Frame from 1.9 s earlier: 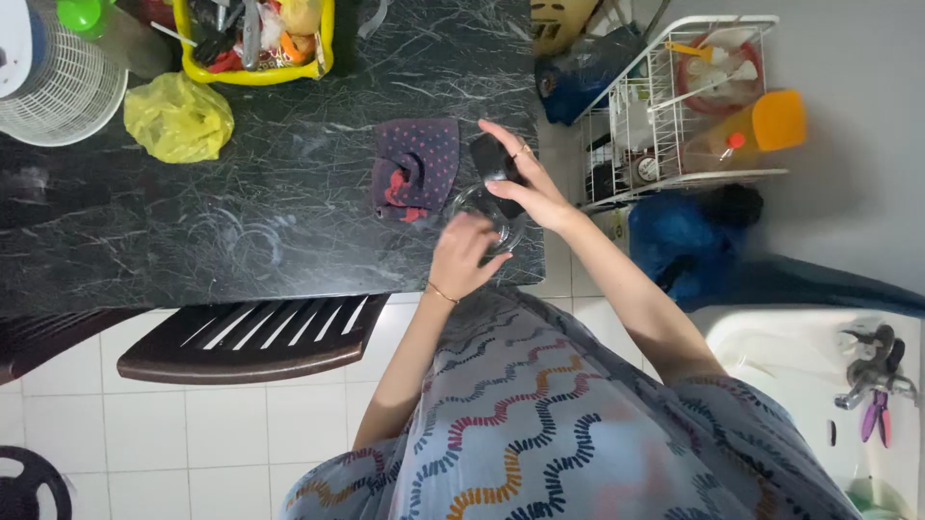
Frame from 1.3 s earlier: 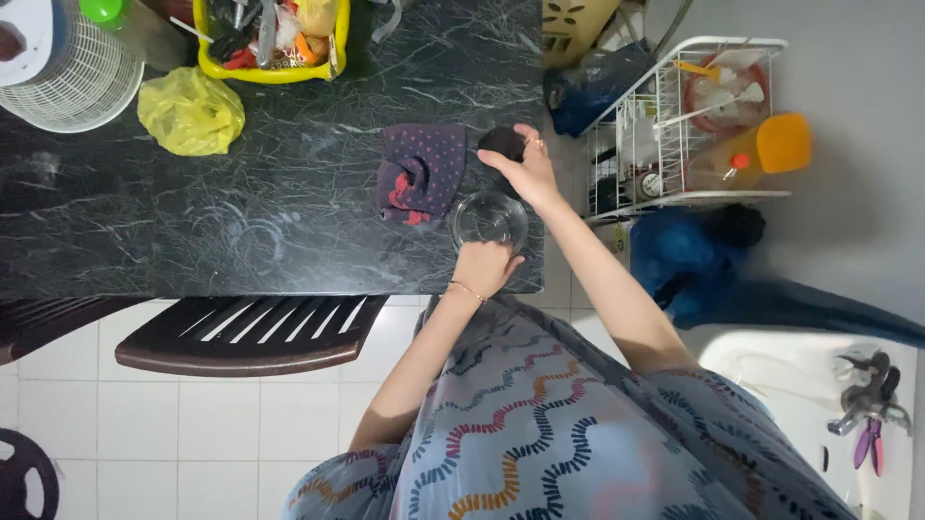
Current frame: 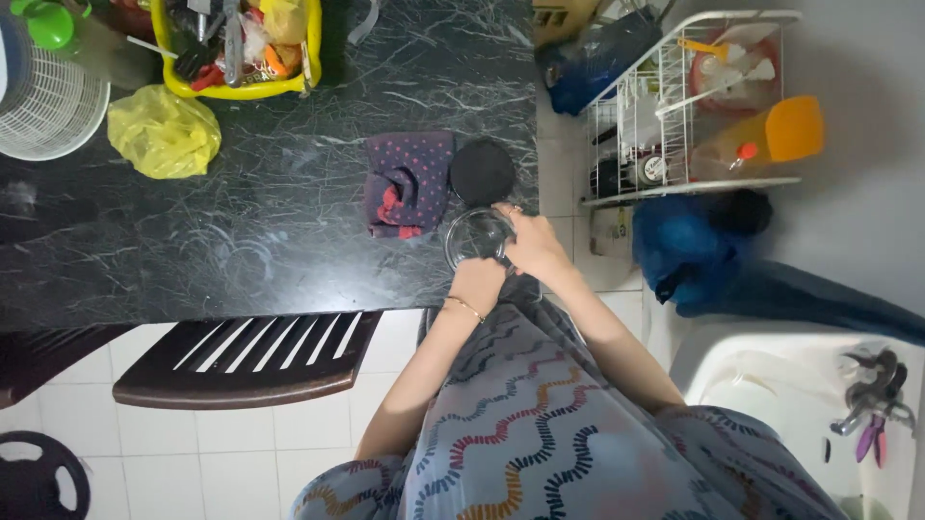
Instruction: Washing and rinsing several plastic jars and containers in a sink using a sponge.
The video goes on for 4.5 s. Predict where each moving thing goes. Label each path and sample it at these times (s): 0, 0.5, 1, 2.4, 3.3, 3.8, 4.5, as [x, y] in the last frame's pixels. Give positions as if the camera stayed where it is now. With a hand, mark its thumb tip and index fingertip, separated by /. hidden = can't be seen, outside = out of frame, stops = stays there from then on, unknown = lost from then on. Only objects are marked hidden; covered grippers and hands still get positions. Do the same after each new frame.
clear plastic jar: [480, 241] [559, 239] [815, 361] [864, 314] [858, 339] [900, 428] [880, 413]
left hand: [493, 276]/[494, 279] [561, 308]/[526, 226] [767, 340]/[788, 266] [843, 307]/[826, 258] [863, 327]/[846, 287] [880, 440]/outside [887, 451]/outside
right hand: [513, 238]/[494, 205] [602, 249]/[614, 206] [869, 425]/[900, 371] outside/[901, 308] [906, 384]/[869, 333] [912, 476]/outside [845, 409]/[862, 383]

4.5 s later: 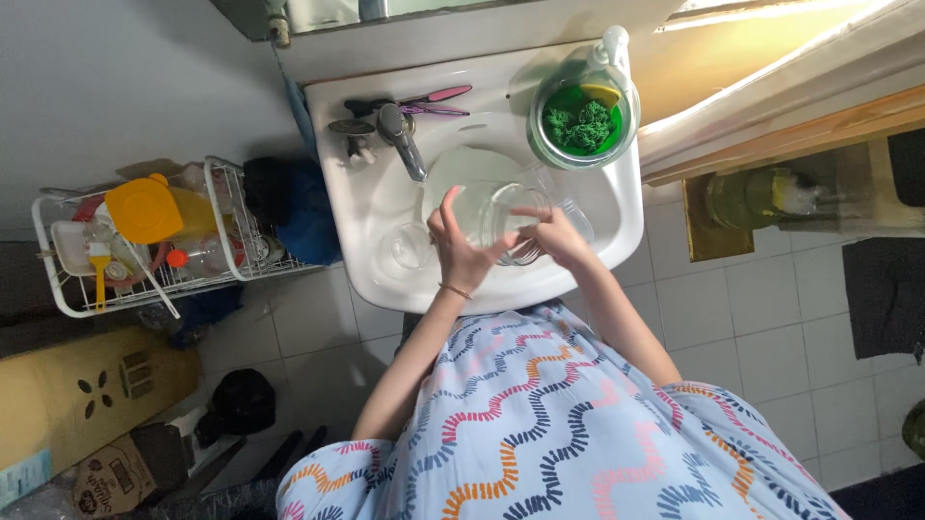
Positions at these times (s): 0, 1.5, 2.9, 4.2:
clear plastic jar: [507, 222] [482, 220] [488, 234] [482, 220]
green scrubbing sponge: [580, 124] [582, 123] [472, 246] [469, 218]
left hand: [515, 238]/[452, 189] [447, 233]/[454, 213] [462, 258]/[441, 186] [457, 250]/[428, 174]
right hand: [521, 231]/[510, 212] [581, 135]/[582, 111] [466, 248]/[464, 245] [498, 194]/[472, 199]

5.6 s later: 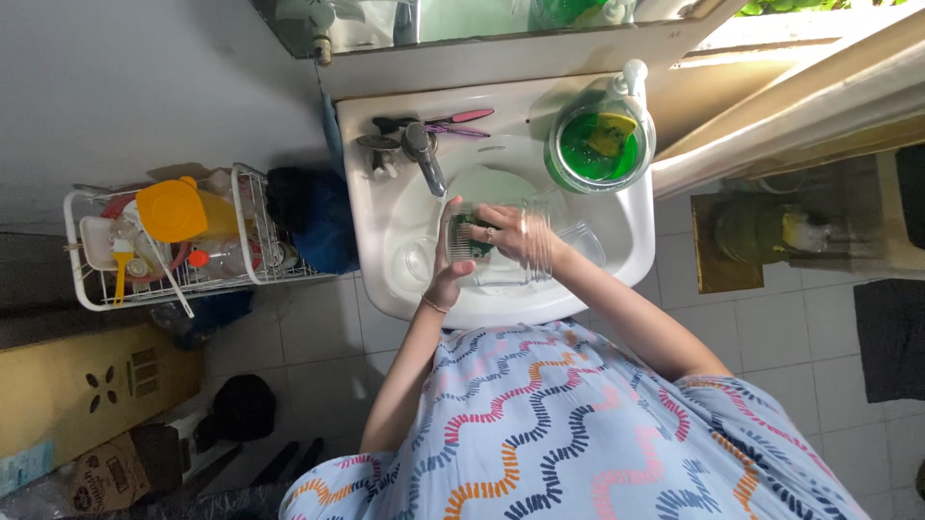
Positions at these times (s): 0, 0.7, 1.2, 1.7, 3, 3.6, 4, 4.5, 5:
clear plastic jar: [499, 240] [480, 230] [492, 227] [495, 230] [546, 185] [505, 235] [480, 273] [479, 251] [462, 246]
green scrubbing sponge: [473, 234] [514, 213] [478, 232] [488, 249] [609, 148] [605, 176] stops
left hand: [467, 267]/[457, 201] [452, 258]/[439, 195] [468, 261]/[446, 189] [472, 259]/[455, 190] [544, 212]/[494, 139] [470, 241]/[462, 196] [439, 253]/[470, 259] [476, 261]/[456, 236] [446, 263]/[442, 239]
right hand: [494, 244]/[462, 228] [531, 219]/[511, 199] [496, 228]/[476, 214] [496, 265]/[468, 245] [599, 169]/[634, 134] [553, 219]/[555, 195] [513, 279]/[499, 246] [510, 245]/[504, 211] [478, 235]/[484, 214]

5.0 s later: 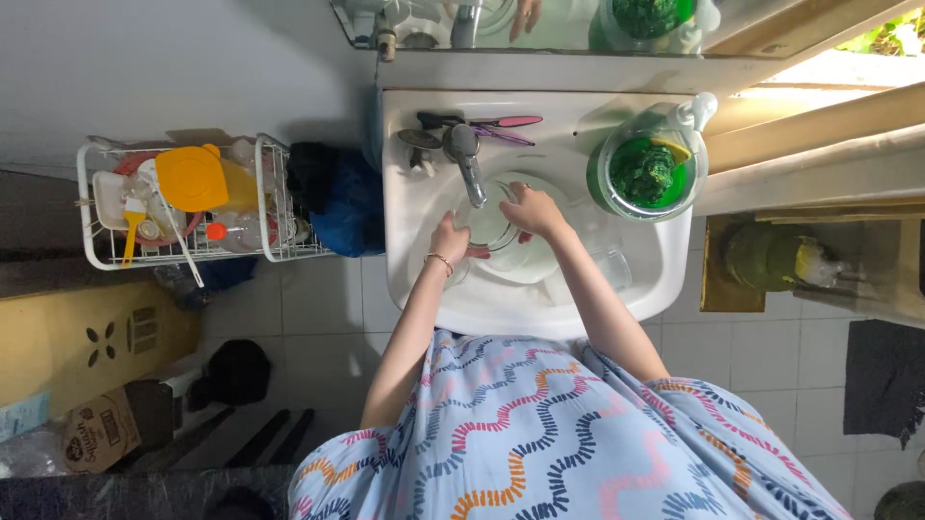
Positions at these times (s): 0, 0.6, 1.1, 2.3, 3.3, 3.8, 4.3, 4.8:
clear plastic jar: [484, 217] [478, 212] [477, 208] [478, 208] [478, 208] [493, 213] [522, 233] [490, 224]
left hand: [466, 232]/[463, 207] [460, 228]/[445, 198] [459, 224]/[441, 199] [461, 221]/[443, 194] [461, 222]/[442, 197] [478, 218]/[459, 199] [475, 238]/[487, 200] [452, 232]/[453, 194]
right hand: [503, 205]/[511, 185] [547, 177]/[511, 185] [507, 197]/[511, 175] [504, 203]/[504, 185] [505, 200]/[500, 192] [526, 207]/[513, 208] [571, 225]/[510, 209] [537, 211]/[537, 206]

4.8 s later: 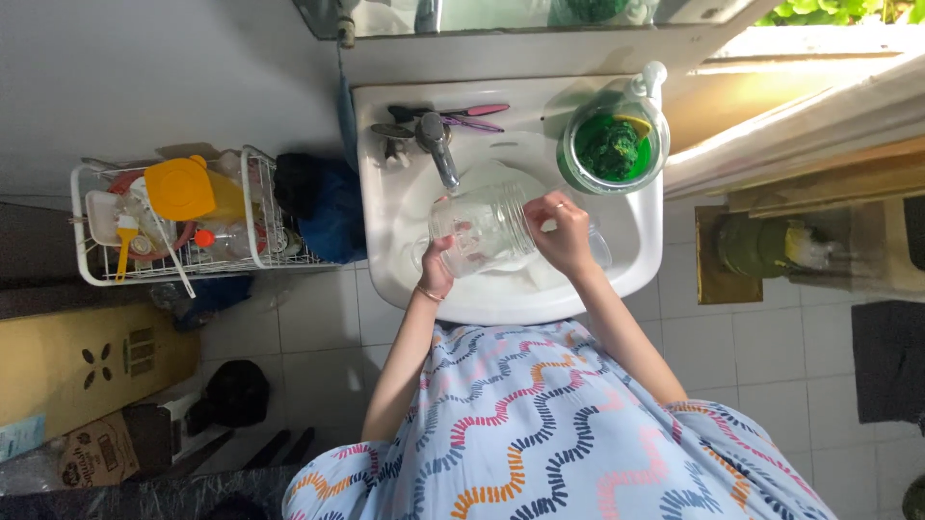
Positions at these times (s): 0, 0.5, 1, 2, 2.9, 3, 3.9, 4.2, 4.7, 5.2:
left hand: [446, 238]/[447, 202] [467, 251]/[446, 198] [464, 253]/[445, 199] [456, 248]/[431, 193] [504, 275]/[478, 199] [509, 276]/[480, 200] [445, 223]/[478, 229] [447, 222]/[459, 229] [453, 219]/[453, 215] [455, 223]/[447, 214]
right hand: [529, 213]/[529, 208] [469, 255]/[461, 259] [469, 260]/[466, 253] [544, 172]/[497, 222] [518, 196]/[514, 216] [522, 194]/[512, 211] [488, 234]/[509, 246] [547, 196]/[548, 222] [532, 206]/[539, 226] [535, 206]/[534, 225]

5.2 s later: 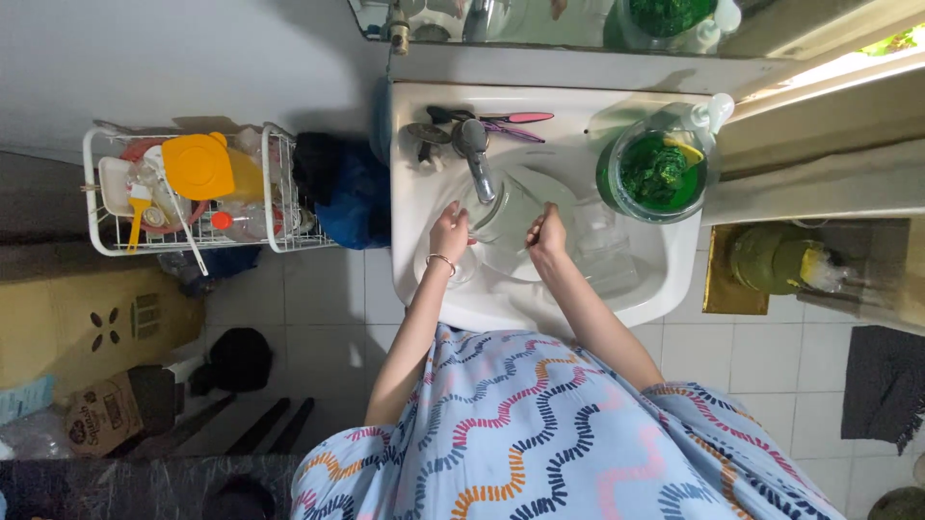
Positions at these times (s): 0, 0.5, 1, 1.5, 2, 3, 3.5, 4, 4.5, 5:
clear plastic jar: [488, 209] [496, 212] [504, 210] [497, 223] [493, 224] [485, 215] [485, 211] [492, 212] [507, 232] [522, 236]
left hand: [466, 212]/[458, 201] [444, 200]/[449, 185] [492, 192]/[486, 192] [455, 212]/[446, 202] [445, 186]/[493, 200] [467, 218]/[494, 208] [452, 218]/[475, 209] [455, 221]/[477, 219] [465, 211]/[498, 225] [507, 203]/[515, 206]
right hand: [548, 201]/[546, 221] [540, 212]/[536, 232] [540, 222]/[540, 236] [550, 201]/[534, 219] [514, 179]/[528, 207] [464, 241]/[477, 235] [474, 255]/[531, 167] [491, 218]/[511, 161] [526, 207]/[511, 189] [555, 210]/[525, 215]

